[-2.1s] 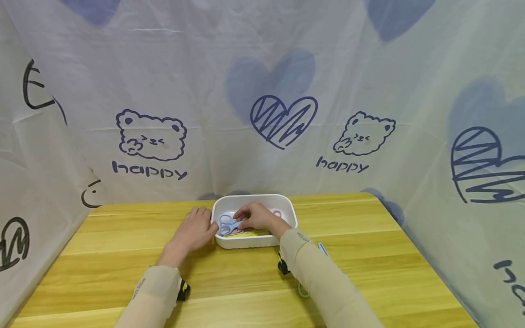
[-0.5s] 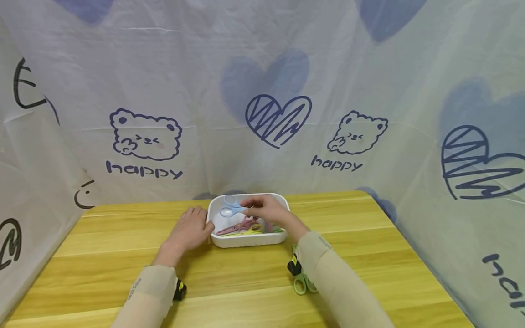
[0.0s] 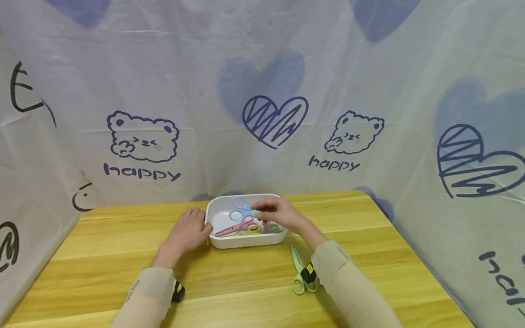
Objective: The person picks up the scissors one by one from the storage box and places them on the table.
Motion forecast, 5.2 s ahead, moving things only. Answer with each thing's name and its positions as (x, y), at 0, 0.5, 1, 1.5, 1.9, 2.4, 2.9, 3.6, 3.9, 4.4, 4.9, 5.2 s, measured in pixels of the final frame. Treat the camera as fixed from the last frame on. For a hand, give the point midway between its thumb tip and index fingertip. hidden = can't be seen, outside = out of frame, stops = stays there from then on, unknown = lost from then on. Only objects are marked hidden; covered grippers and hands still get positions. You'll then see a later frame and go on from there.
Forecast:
light blue scissors: (249, 212) (260, 229) (264, 248) (265, 268) (264, 276) (264, 276) (265, 276) (273, 276) stops
right hand: (253, 210) (264, 223) (267, 239) (267, 256) (264, 265) (264, 268) (264, 266) (269, 265) (270, 265) (270, 264) (269, 262) (269, 258)

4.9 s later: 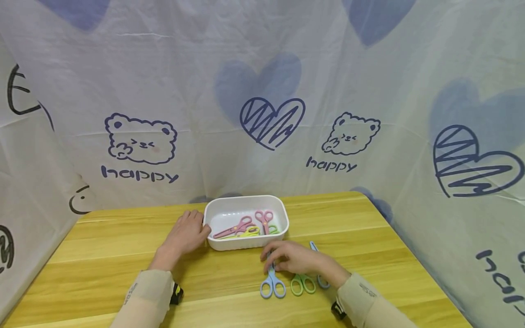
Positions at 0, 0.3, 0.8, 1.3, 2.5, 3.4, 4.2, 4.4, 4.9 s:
right hand: (268, 264) (267, 259) (267, 235) (271, 205) (250, 213) (244, 219) (243, 224) stops

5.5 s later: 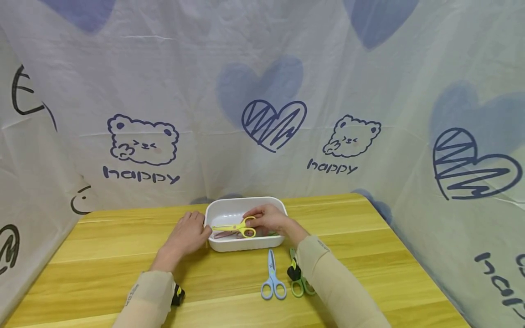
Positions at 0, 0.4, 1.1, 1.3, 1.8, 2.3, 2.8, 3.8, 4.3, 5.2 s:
yellow scissors: (237, 228) (240, 218) (245, 212) (247, 214) (250, 222) (251, 236) (252, 253) (248, 273) (244, 275) (238, 283)
right hand: (244, 218) (247, 212) (253, 207) (255, 209) (258, 218) (259, 233) (259, 251) (251, 268) (248, 273) (242, 286)

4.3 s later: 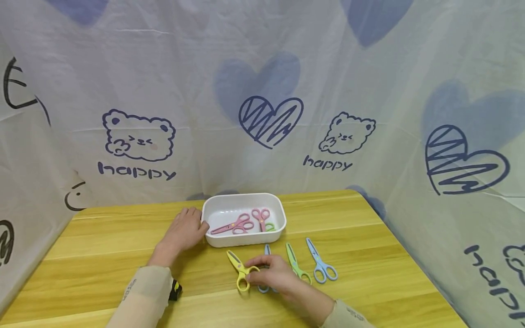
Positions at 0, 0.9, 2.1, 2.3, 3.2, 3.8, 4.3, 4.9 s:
right hand: (245, 268) (239, 281) (245, 286) (245, 286) (239, 280) (237, 277) (237, 275) (258, 232)

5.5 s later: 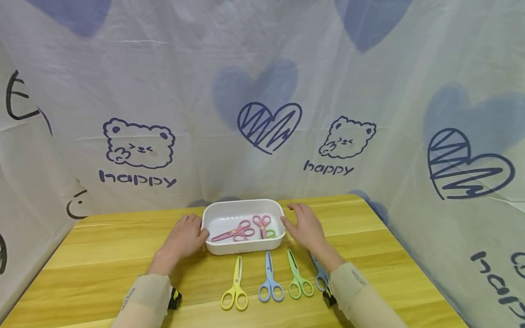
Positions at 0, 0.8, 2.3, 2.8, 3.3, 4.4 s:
left hand: (206, 223) (205, 222) (223, 207) (239, 206) (251, 213) (262, 224)

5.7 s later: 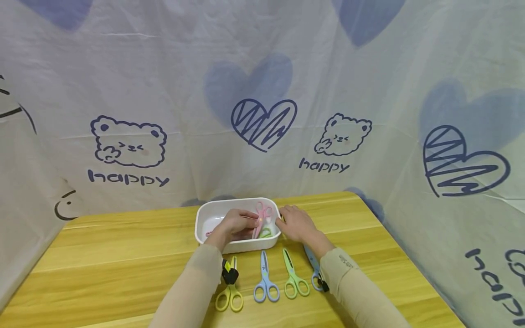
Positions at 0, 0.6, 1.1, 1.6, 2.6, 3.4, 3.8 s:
pink scissors: (260, 221) (253, 214) (242, 214) (225, 221) (202, 261) (199, 271) (197, 273)
left hand: (259, 218) (251, 211) (240, 212) (223, 219) (199, 257) (196, 267) (195, 271)

